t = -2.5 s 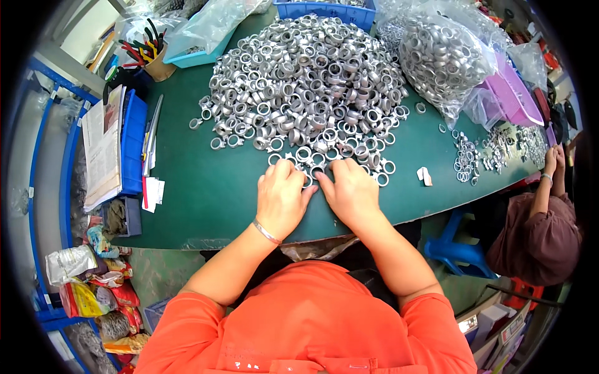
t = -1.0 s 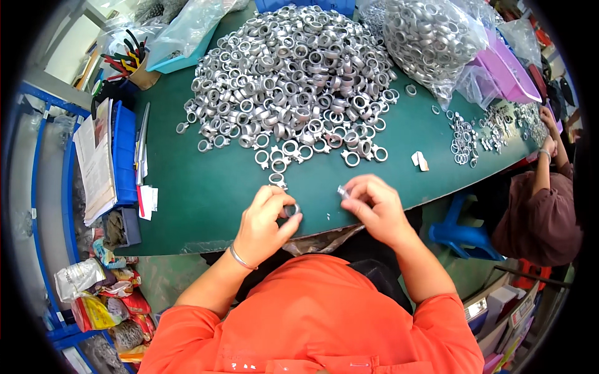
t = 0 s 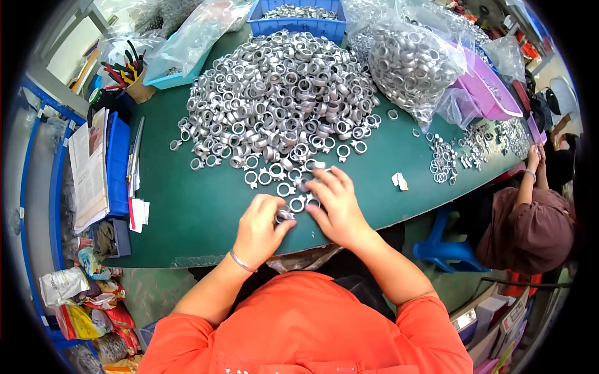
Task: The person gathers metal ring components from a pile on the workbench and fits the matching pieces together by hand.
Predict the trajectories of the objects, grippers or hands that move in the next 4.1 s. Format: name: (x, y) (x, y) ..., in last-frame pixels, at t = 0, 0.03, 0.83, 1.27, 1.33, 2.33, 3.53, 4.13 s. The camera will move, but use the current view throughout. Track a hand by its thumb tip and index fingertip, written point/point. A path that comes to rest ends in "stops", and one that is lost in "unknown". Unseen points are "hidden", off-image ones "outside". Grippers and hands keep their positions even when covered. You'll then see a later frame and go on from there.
silver metal ring: (284, 215) (286, 219) (298, 228) (308, 251) (310, 261) hidden hidden hidden
silver metal ring: (314, 205) (313, 209) (331, 220) (319, 260) (320, 267) hidden hidden hidden
silver metal ring: hidden hidden hidden (289, 218) (289, 218) (300, 252) hidden hidden
silver metal ring: hidden hidden hidden (340, 207) (340, 207) (340, 207) (341, 202) (330, 267)
silver metal ring: hidden hidden hidden hidden hidden hidden (323, 201) (318, 269)
left hand: (287, 219)/(277, 202) (291, 222)/(283, 206) (302, 236)/(298, 224) (307, 256)/(307, 249) (308, 264)/(309, 255) (306, 253)/(301, 242) (320, 213)/(322, 204) (312, 274)/(315, 270)
right hand: (312, 202)/(316, 176) (311, 209)/(313, 184) (328, 218)/(321, 210) (319, 255)/(311, 248) (322, 261)/(315, 253) (326, 254)/(321, 249) (343, 212)/(346, 205) (337, 270)/(335, 266)

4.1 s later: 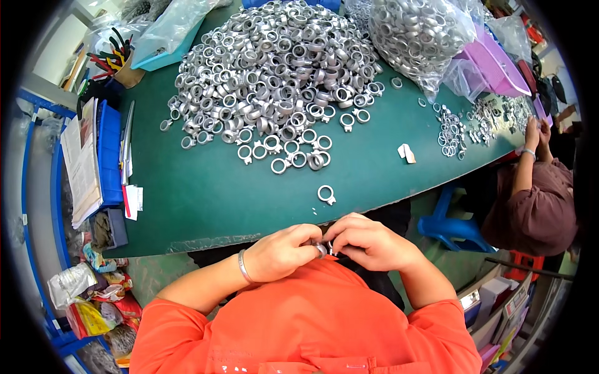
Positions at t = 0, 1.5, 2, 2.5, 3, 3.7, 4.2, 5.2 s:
silver metal ring: (326, 194) (327, 226) hidden hidden hidden hidden hidden hidden
silver metal ring: (279, 165) (279, 165) (279, 165) (303, 201) hidden hidden hidden hidden
silver metal ring: hidden (323, 158) (323, 158) (318, 209) hidden hidden hidden hidden
left hand: (313, 255)/(317, 252) (303, 213)/(294, 209) (302, 217)/(300, 205) (302, 211)/(305, 192) (294, 165)/(270, 115) (299, 215)/(294, 185) (293, 219)/(290, 212) (314, 232)/(315, 224)
right hand: (340, 250)/(338, 246) (328, 222)/(324, 217) (330, 191)/(327, 187) (328, 216)/(328, 208) (296, 157)/(290, 125) (333, 195)/(332, 178) (326, 198)/(328, 189) (337, 229)/(342, 215)

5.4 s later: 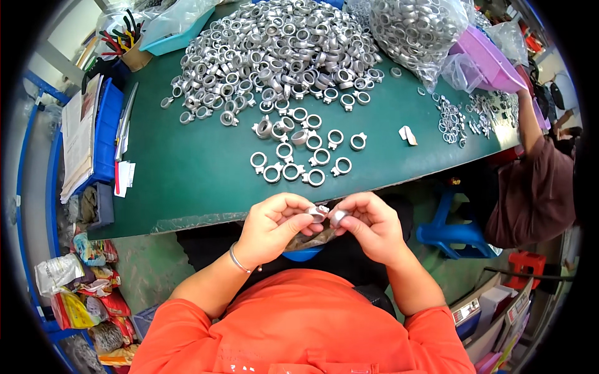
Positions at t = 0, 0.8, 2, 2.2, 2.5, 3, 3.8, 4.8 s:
silver metal ring: (343, 165) (332, 211) hidden hidden hidden hidden hidden hidden
silver metal ring: (335, 137) (335, 137) (335, 137) (335, 139) (332, 164) (331, 210) hidden hidden
silver metal ring: (358, 141) (358, 141) (358, 141) (358, 141) (358, 141) (358, 141) (337, 174) hidden
left hand: (308, 219)/(311, 211) (316, 219)/(310, 208) (308, 217)/(307, 208) (297, 161)/(298, 149) (307, 172)/(304, 164) (322, 218)/(330, 200) (311, 164)/(312, 145) (294, 155)/(292, 140)
right hand: (340, 220)/(339, 210) (335, 218)/(338, 208) (332, 204)/(332, 194) (334, 158)/(337, 148) (330, 173)/(334, 164) (338, 200)/(337, 182) (333, 184)/(334, 170) (328, 161)/(328, 156)

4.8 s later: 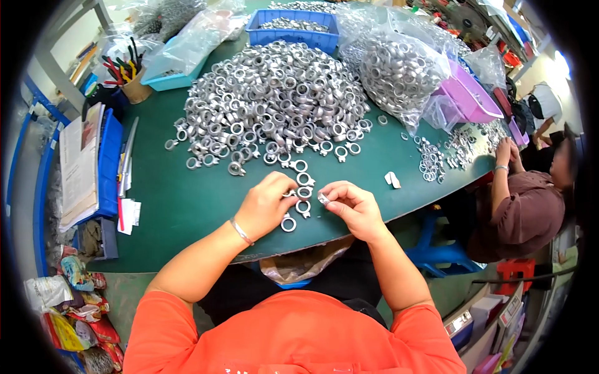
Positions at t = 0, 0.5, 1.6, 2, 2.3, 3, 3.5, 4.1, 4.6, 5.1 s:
silver metal ring: hidden hidden (307, 196) (307, 196) (313, 197) (312, 212) (328, 246) hidden hidden hidden
silver metal ring: hidden hidden hidden hidden hidden hidden (274, 216) (269, 225) (286, 252) hidden
silver metal ring: hidden hidden hidden hidden hidden hidden hidden (287, 229) (296, 235) (282, 249)
brownish plastic bag: (304, 264) (304, 264) (304, 264) (304, 264) (304, 264) (304, 264) (304, 264) (304, 264) (304, 264) (287, 272)
left hand: (296, 200)/(294, 187) (283, 179)/(294, 183) (308, 256)/(313, 246) (287, 199)/(277, 190) (289, 198)/(284, 192) (301, 204)/(305, 193) (311, 243)/(312, 238) (273, 226)/(270, 215) (272, 233)/(278, 228) (279, 272)/(279, 263)
right hand: (327, 205)/(326, 201) (323, 184)/(323, 181) (321, 267)/(314, 262) (313, 232)/(317, 228) (310, 206)/(317, 201) (311, 220)/(319, 203) (332, 245)/(319, 238) (293, 242)/(293, 236) (304, 242)/(306, 237) (297, 265)/(284, 255)

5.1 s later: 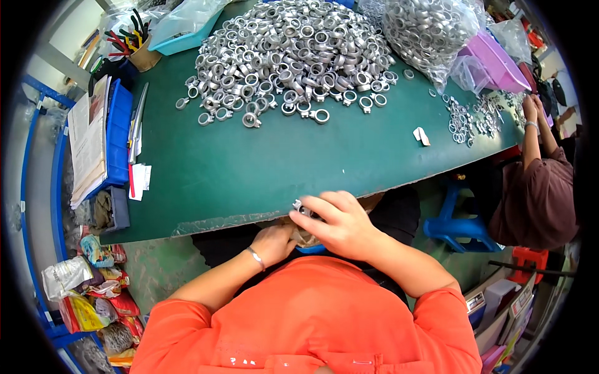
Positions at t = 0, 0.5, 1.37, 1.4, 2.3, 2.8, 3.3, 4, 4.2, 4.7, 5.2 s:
brownish plastic bag: (306, 235) (321, 226) (329, 229) (331, 228) (310, 228) stops
left hand: (298, 235)/(298, 224) (303, 205)/(297, 197) (309, 222)/(306, 213) (313, 224)/(311, 215) (183, 70)/(181, 74) (216, 76)/(215, 75) (301, 109)/(275, 91) (334, 206)/(327, 197) (331, 213)/(327, 206) (330, 237)/(325, 229) (319, 237)/(317, 233)
right hand: (317, 226)/(303, 214) (363, 190)/(365, 180) (361, 226)/(368, 229) (361, 223)/(368, 226) (207, 70)/(205, 56) (219, 86)/(219, 76) (288, 130)/(275, 98) (348, 189)/(350, 180) (352, 202)/(358, 195) (348, 229)/(354, 215) (338, 235)/(340, 226)

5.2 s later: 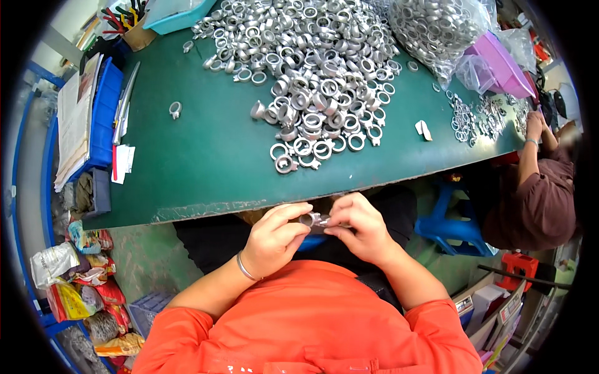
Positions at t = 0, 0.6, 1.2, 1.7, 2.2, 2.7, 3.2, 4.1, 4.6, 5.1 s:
brownish plastic bag: (318, 206) (318, 206) (318, 206) (318, 206) (318, 206) (303, 222) (320, 220) (319, 230) stops
left hand: (308, 231)/(307, 227) (287, 179)/(282, 169) (295, 205)/(292, 196) (289, 194)/(277, 183) (301, 236)/(297, 228) (273, 202)/(271, 189) (289, 228)/(289, 217) (308, 225)/(307, 219) (301, 194)/(300, 191) (292, 189)/(290, 185)
right hand: (329, 230)/(332, 221) (325, 167)/(331, 153) (321, 214)/(320, 204) (317, 184)/(323, 178) (314, 227)/(309, 224) (342, 215)/(341, 204) (346, 168)/(354, 164) (340, 221)/(338, 213) (336, 161)/(342, 153) (342, 207)/(343, 200)

